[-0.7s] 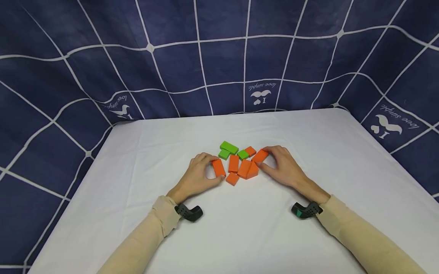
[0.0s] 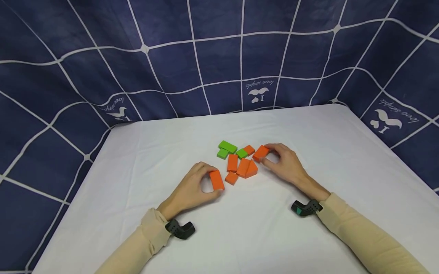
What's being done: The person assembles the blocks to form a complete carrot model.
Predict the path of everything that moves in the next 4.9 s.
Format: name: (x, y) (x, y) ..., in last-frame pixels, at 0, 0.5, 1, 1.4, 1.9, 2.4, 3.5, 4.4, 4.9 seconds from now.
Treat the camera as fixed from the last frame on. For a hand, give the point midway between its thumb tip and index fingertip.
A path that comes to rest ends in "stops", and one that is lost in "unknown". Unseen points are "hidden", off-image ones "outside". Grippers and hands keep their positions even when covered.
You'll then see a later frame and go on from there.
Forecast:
orange rectangular block: (217, 180) (218, 187) (220, 192) (221, 193) (223, 192) (224, 187) stops
orange rectangular block: (261, 154) (257, 155) (245, 180) (238, 196) (235, 192) (234, 186) stops
orange rectangular block: (243, 168) (243, 168) (243, 168) (243, 168) (243, 163) (245, 160) (246, 157) (251, 144) (250, 145)
orange triangular block: (252, 170) (252, 170) (252, 170) (252, 170) (253, 163) (254, 161) (256, 158) (260, 150) (259, 151)
orange square block: (232, 178) (232, 178) (232, 178) (232, 178) (230, 175) (225, 167) stops
orange square block: (249, 150) (249, 150) (249, 150) (249, 150) (249, 150) (249, 150) (249, 150) (254, 137) (256, 137)
left hand: (217, 184) (218, 190) (220, 195) (221, 198) (224, 195) (224, 189) stops
right hand: (263, 153) (258, 156) (245, 181) (237, 198) (234, 194) (233, 188) (234, 180) (230, 160) (229, 158)

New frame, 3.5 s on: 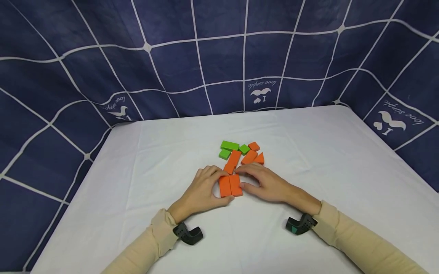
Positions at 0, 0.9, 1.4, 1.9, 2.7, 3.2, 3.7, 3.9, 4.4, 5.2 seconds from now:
orange rectangular block: (235, 158) (232, 158) (234, 157) (235, 156) (243, 172) (246, 183) stops
orange rectangular block: (249, 158) (254, 144) stops
orange triangular block: (259, 159) (263, 151) stops
orange square block: (254, 146) (257, 138) stops
right hand: (236, 181) (233, 161) (232, 159) (233, 157) (239, 174) (243, 186) (240, 187) stops

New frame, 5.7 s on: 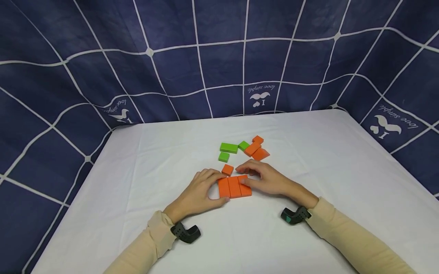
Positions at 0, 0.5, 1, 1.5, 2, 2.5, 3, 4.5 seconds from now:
orange square block: (228, 170) (228, 170) (231, 166) (234, 177) (233, 194) (233, 202) stops
right hand: (237, 178) (229, 172) (228, 168) (233, 181) (231, 198) (231, 207) stops

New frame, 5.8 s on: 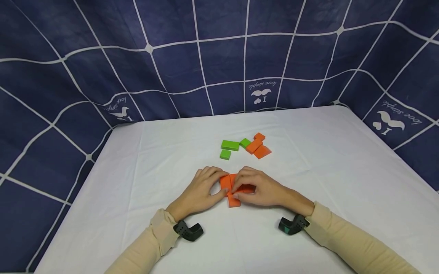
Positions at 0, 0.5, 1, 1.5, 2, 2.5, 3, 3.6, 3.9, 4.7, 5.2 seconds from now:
orange square block: (259, 137) (259, 137) (259, 137) (259, 137) (259, 137) (259, 137) (259, 137) (259, 137) (259, 137) (270, 139) (275, 140)
right hand: (232, 198) (231, 197) (232, 196) (232, 195) (232, 195) (233, 189) (242, 172) (256, 150) (263, 139) (271, 141) (271, 141)

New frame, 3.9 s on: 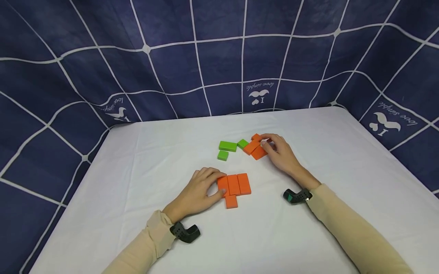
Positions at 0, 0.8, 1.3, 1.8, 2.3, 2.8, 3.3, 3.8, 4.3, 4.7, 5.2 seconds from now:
orange square block: (257, 138) (267, 140) (273, 141) (257, 155) (251, 167) (247, 179) (245, 183) (243, 191) (243, 196) stops
right hand: (260, 140) (269, 142) (269, 142) (254, 158) (246, 172) (243, 185) (241, 190) (239, 197) (239, 203) stops

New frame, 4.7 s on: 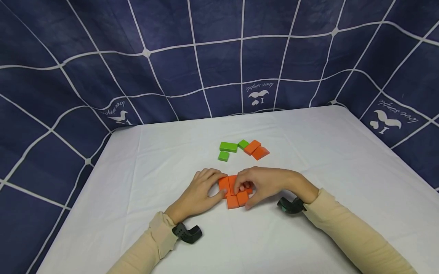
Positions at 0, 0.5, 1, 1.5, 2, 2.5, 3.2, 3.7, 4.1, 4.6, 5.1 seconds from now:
orange triangular block: (261, 153) (261, 153) (261, 153) (261, 153) (261, 153) (261, 153) (260, 153) (264, 154) (266, 154) (267, 157) (269, 158)
right hand: (240, 205) (240, 205) (239, 205) (239, 205) (236, 187) (246, 155) (252, 152) (255, 153) (257, 152) (257, 156) (256, 156)

